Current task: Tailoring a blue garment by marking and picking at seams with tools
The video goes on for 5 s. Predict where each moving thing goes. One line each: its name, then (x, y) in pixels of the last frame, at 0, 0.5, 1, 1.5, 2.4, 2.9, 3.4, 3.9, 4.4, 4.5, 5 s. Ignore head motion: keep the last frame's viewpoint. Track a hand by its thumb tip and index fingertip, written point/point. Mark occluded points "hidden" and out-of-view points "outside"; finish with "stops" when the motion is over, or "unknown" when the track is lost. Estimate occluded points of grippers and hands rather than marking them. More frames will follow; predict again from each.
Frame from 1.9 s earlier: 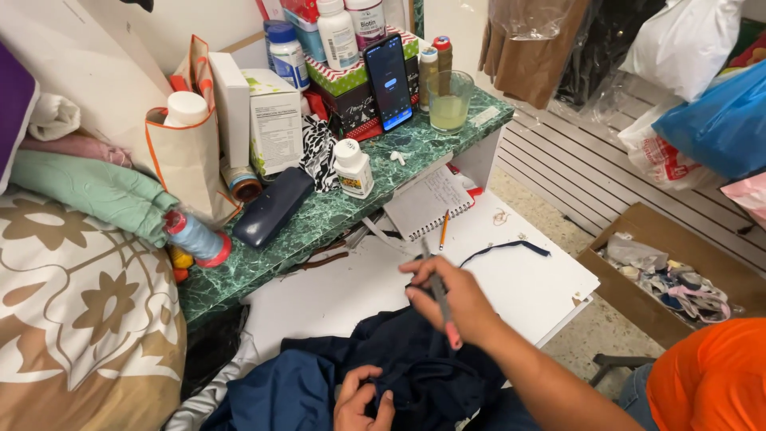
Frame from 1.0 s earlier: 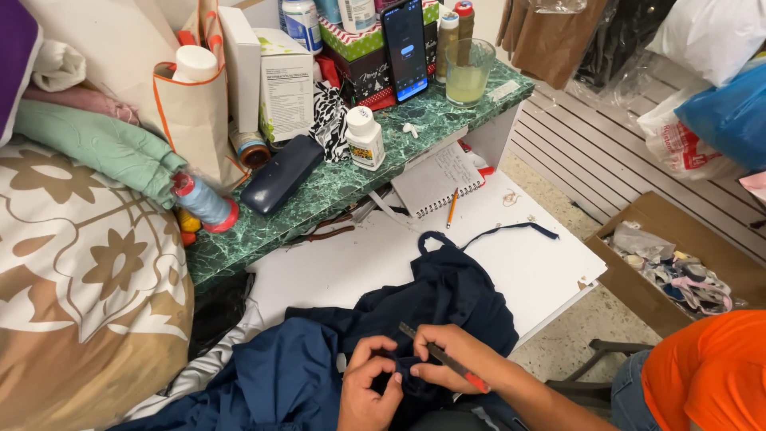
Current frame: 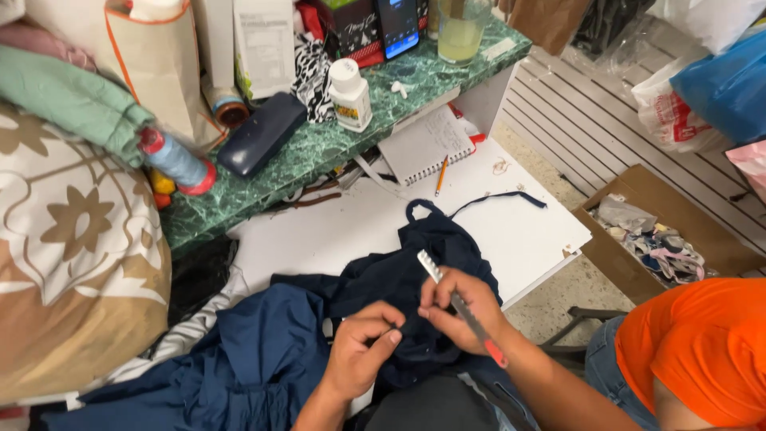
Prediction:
navy blue garment with straps: (395, 285) (396, 289) (388, 298) (387, 290) (389, 256) (401, 267) (399, 276) (391, 282) (386, 270) (385, 271) (379, 279)
thin metal blade with red end: (462, 309) (481, 258) (408, 65) (434, 94) (389, 296) (418, 322) (431, 345) (470, 303) (522, 390) (500, 373) (481, 356)
left hand: (399, 330)/(384, 353) (377, 301)/(390, 316) (332, 345)/(341, 355) (343, 327)/(344, 341) (344, 321)/(345, 324) (378, 323)/(373, 327) (393, 339)/(388, 348) (398, 335)/(381, 357) (416, 311)/(428, 325) (419, 315)/(424, 335) (422, 343)/(427, 361)
right hand: (421, 310)/(446, 307) (457, 238)/(438, 236) (402, 79)/(407, 50) (412, 88)/(417, 72) (347, 306)/(357, 296) (381, 321)/(391, 315) (396, 340)/(408, 333) (415, 306)/(437, 296) (480, 373)/(454, 363) (470, 346)/(458, 332) (460, 355)/(477, 354)

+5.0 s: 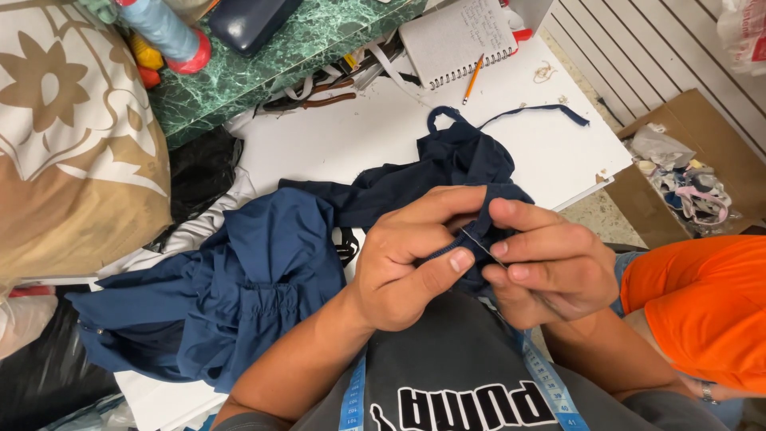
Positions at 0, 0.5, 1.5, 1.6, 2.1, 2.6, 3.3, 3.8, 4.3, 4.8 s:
navy blue garment with straps: (413, 180) (415, 183) (410, 181) (413, 181) (406, 194) (409, 187) (410, 183) (396, 184) stops
thin metal blade with red end: (521, 273) (530, 291) (547, 243) (521, 229) (500, 251) (494, 266) (478, 234) (515, 294) (507, 296) (515, 300)
left hand: (463, 254)/(462, 274) (459, 279)/(441, 290) (437, 284)/(421, 287) (435, 266)/(413, 276) (431, 245)/(431, 255) (434, 259)/(422, 265) (433, 244)/(431, 257) (439, 229)/(434, 251) (440, 252)/(429, 270) (433, 256)/(418, 270)
right hand: (495, 271)/(517, 271) (505, 284)/(523, 279) (495, 247)/(521, 203) (456, 231)/(478, 209) (440, 239)/(470, 244) (437, 262)/(465, 262) (431, 229)/(441, 222) (474, 276)/(460, 266) (476, 270)/(492, 267) (470, 277)/(485, 277)

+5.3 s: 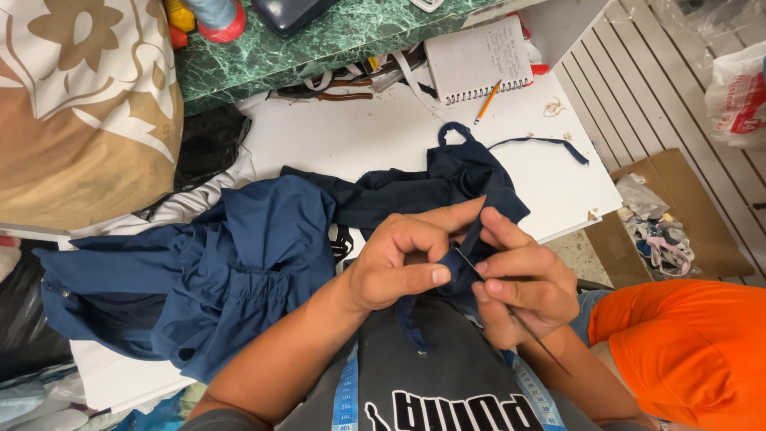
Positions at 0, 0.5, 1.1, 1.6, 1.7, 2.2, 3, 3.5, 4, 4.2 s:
navy blue garment with straps: (413, 194) (419, 193) (445, 189) (440, 199) (437, 199) (436, 195) (443, 209) (443, 212) (437, 196) (417, 192)
thin metal blade with red end: (512, 311) (515, 310) (497, 249) (519, 251) (520, 253) (526, 253) (533, 315) (499, 294) (564, 230) (489, 232)
left hand: (445, 275)/(426, 282) (442, 285)/(426, 288) (458, 272)/(438, 272) (480, 257)/(462, 255) (483, 259)/(467, 257) (466, 255)/(447, 258) (425, 212)/(427, 215) (417, 202)/(424, 194) (459, 273)/(452, 276) (466, 265)/(452, 273)
right hand: (472, 285)/(484, 291) (473, 281)/(485, 285) (448, 246)/(468, 239) (479, 241)/(505, 245) (479, 244)/(506, 248) (480, 250)/(509, 247) (488, 301)/(519, 326) (473, 266)/(479, 297) (524, 226)/(553, 213) (461, 227)/(480, 221)

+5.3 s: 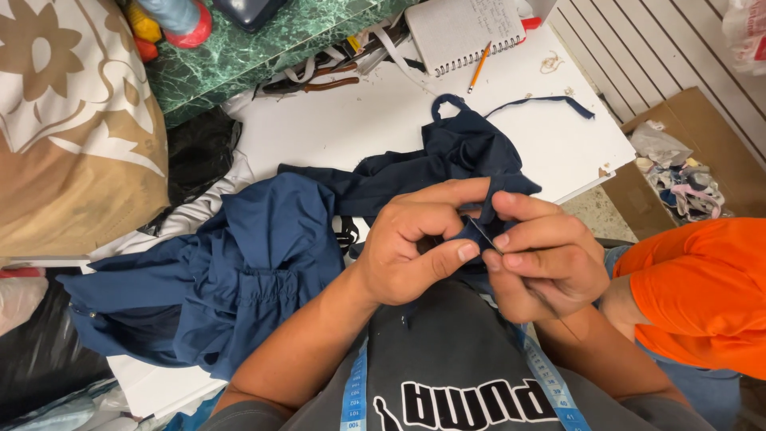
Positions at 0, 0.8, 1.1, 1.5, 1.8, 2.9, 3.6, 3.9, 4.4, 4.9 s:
navy blue garment with straps: (407, 174) (411, 180) (411, 180) (410, 179) (410, 179) (422, 186) (422, 169) (449, 191) (402, 172) (398, 172)
thin metal blade with red end: (527, 284) (562, 292) (551, 293) (547, 291) (562, 295) (519, 240) (477, 232) (562, 247) (527, 269) (552, 275)
left hand: (469, 245)/(448, 262) (465, 285)/(451, 288) (460, 285)/(444, 285) (455, 290)/(434, 288) (452, 294)/(441, 297) (431, 276)/(426, 265) (447, 239)/(440, 257) (433, 191)/(440, 208) (464, 234)/(454, 250) (458, 260)/(440, 266)
right hand: (485, 252)/(508, 265) (519, 265)/(535, 268) (507, 265)/(524, 270) (507, 264)/(522, 271) (516, 270)/(534, 276) (466, 232)/(495, 234) (441, 224)/(447, 226) (553, 240)/(496, 205) (488, 246)/(513, 244) (516, 263)/(535, 260)

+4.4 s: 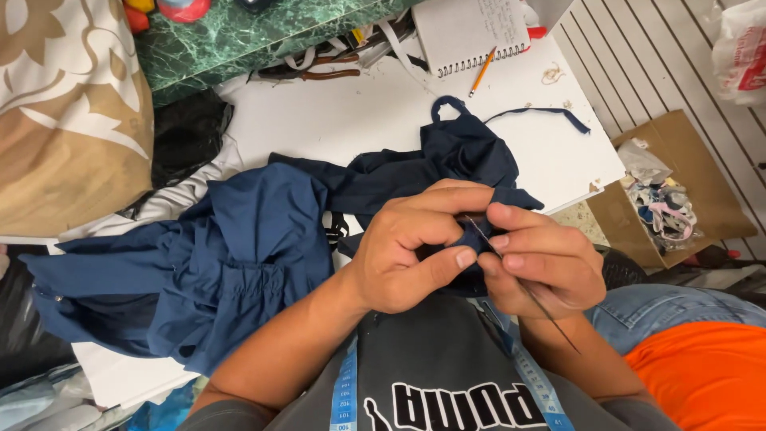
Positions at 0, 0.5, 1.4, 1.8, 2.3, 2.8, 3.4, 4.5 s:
navy blue garment with straps: (407, 177) (402, 178) (405, 181) (410, 180) (406, 180) (401, 187) (387, 165) (391, 175)
thin metal blade with red end: (525, 286) (550, 295) (547, 299) (508, 229) (474, 249) (508, 231) (536, 320) (525, 290)
left hand: (469, 248)/(454, 262) (461, 276)/(439, 278) (451, 295)/(421, 288) (453, 279)/(422, 277) (411, 266)/(395, 268) (425, 264)/(408, 276) (443, 231)/(427, 246) (444, 273)/(422, 277)
right hand: (486, 259)/(512, 260) (516, 280)/(534, 277) (514, 278)/(528, 285) (442, 243)/(471, 221) (415, 244)/(447, 245) (443, 225)/(477, 224) (510, 319)/(474, 291) (479, 271)/(497, 265)

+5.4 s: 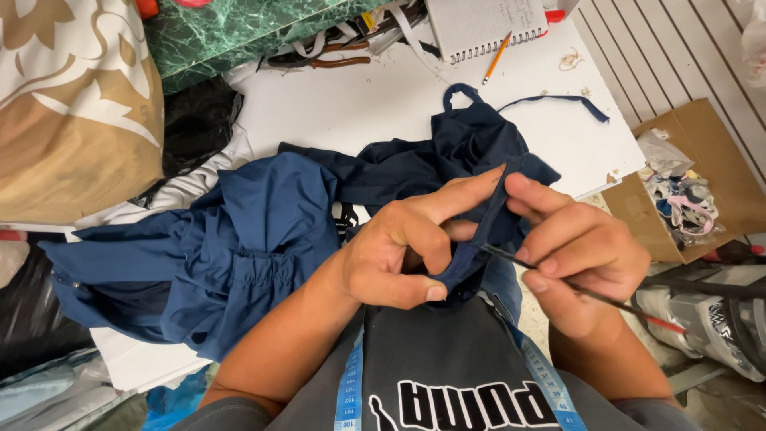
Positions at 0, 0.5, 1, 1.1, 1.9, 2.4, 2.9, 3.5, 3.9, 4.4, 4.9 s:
navy blue garment with straps: (407, 168) (431, 163) (433, 165) (430, 165) (436, 160) (430, 162) (442, 152) (423, 163) (425, 163) (420, 165) (418, 166)
thin metal blade with red end: (583, 290) (512, 240) (524, 242) (530, 241) (522, 255) (485, 214) (562, 298) (576, 292) (573, 288) (600, 295) (580, 291)
left hand: (441, 288)/(421, 278) (436, 250)/(416, 251) (433, 230)/(410, 247) (426, 234)/(401, 241) (461, 204)/(475, 211) (435, 229)/(419, 246) (485, 217)/(455, 236) (503, 246)/(470, 258) (497, 266)/(454, 261) (465, 282)/(440, 279) (455, 285)/(435, 282)
right hand: (531, 272)/(548, 274) (448, 244)/(489, 240) (457, 231)/(504, 237) (461, 229)/(506, 235) (456, 253)/(489, 253) (444, 199)/(447, 201) (534, 269)/(508, 236) (535, 263)/(554, 265) (522, 271)/(548, 265) (550, 279)/(571, 282) (528, 274)/(544, 276)

